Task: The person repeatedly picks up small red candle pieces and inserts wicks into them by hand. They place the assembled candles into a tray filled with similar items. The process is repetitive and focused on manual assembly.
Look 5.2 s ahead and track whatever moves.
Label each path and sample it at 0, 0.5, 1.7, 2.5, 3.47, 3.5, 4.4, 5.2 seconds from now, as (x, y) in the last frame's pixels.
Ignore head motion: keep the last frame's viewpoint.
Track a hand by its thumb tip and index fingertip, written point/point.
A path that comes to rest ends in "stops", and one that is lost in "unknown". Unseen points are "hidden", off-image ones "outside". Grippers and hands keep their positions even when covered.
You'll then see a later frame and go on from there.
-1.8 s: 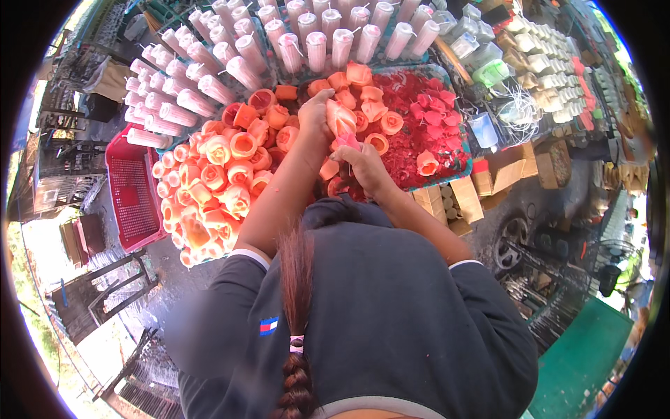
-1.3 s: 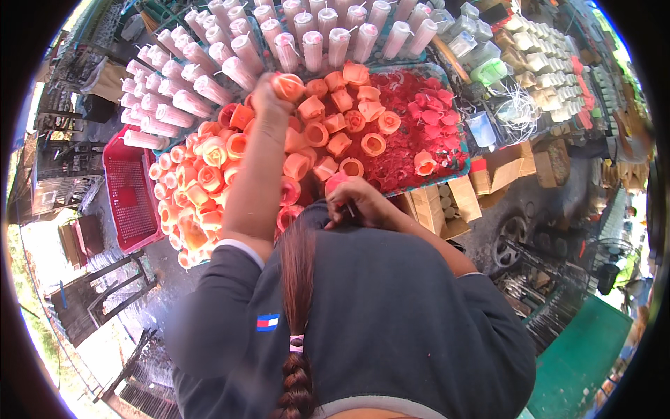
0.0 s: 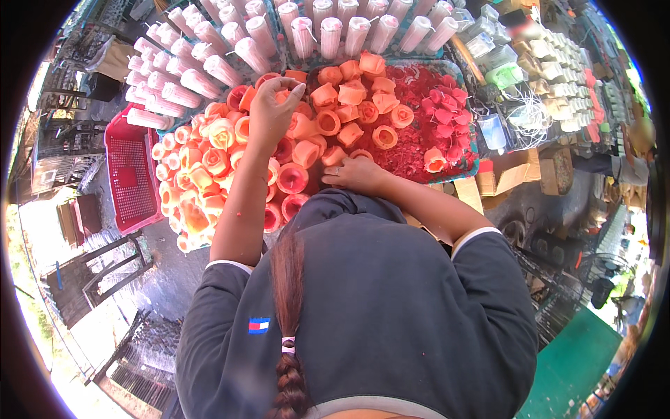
orange silicone rose mold: hidden (341, 121) (347, 108) (345, 99) (346, 112) (346, 114) (343, 119) (350, 128)
small red rose candle: hidden hidden (351, 122) (348, 113) (353, 124) (351, 128) (350, 138) hidden
left hand: (301, 87)/(295, 85) (341, 129)/(331, 115) (347, 116)/(334, 92) (340, 104)/(335, 87) (325, 92)/(343, 94) (325, 94)/(342, 96) (345, 117)/(346, 113) (367, 134)/(348, 118)
right hand: (341, 185)/(332, 182) (342, 140)/(347, 113) (366, 103)/(344, 100) (366, 95)/(343, 91) (361, 97)/(352, 106) (361, 97)/(351, 106) (352, 121)/(332, 139) (345, 146)/(345, 144)

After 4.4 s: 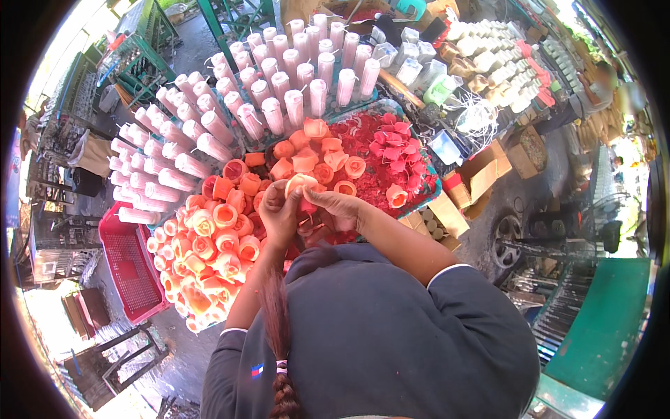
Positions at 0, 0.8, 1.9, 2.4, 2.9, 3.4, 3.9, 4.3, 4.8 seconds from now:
orange silicone rose mold: (300, 188) (310, 194) (218, 194) (199, 224) hidden hidden hidden hidden hidden
small red rose candle: (308, 204) hidden (364, 221) (431, 161) hidden hidden hidden hidden hidden
bunch of red rose candles: hidden hidden hidden hidden hidden hidden (381, 153) (384, 144) (379, 261)
bunch of red rose candles: hidden hidden hidden hidden hidden (394, 166) (391, 163) (427, 157) (398, 250)
left hand: (298, 187)/(298, 184) (321, 196)/(303, 186) (207, 185)/(217, 185) (326, 198)/(314, 180) (372, 173)/(373, 143) (381, 175)/(391, 152) (378, 172)/(383, 155) (392, 142)/(386, 139) (379, 246)/(382, 251)
right hand: (304, 189)/(295, 208) (308, 211)/(308, 209) (357, 234)/(358, 230) (416, 155)/(427, 156) (392, 174)/(412, 140) (389, 177)/(400, 153) (388, 173)/(395, 156) (414, 165)/(418, 155) (390, 257)/(395, 244)

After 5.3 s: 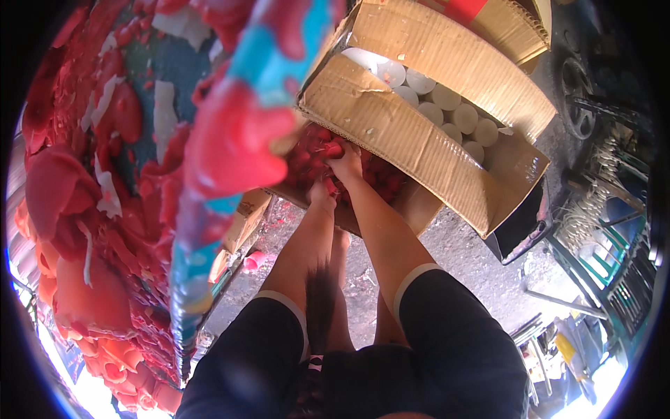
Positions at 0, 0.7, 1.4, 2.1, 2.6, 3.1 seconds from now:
orange silicone rose mold: (92, 299) (92, 299) (39, 231) hidden hidden hidden
bunch of red rose candles: hidden hidden (73, 65) hidden hidden (318, 158)
left hand: (316, 166)/(322, 169) (313, 417)/(283, 411) (63, 221)/(42, 175) (83, 134)/(72, 94) (77, 106)/(66, 60) unknown
right hand: (322, 162)/(339, 141) (393, 180)/(410, 167) (99, 111)/(68, 77) unknown

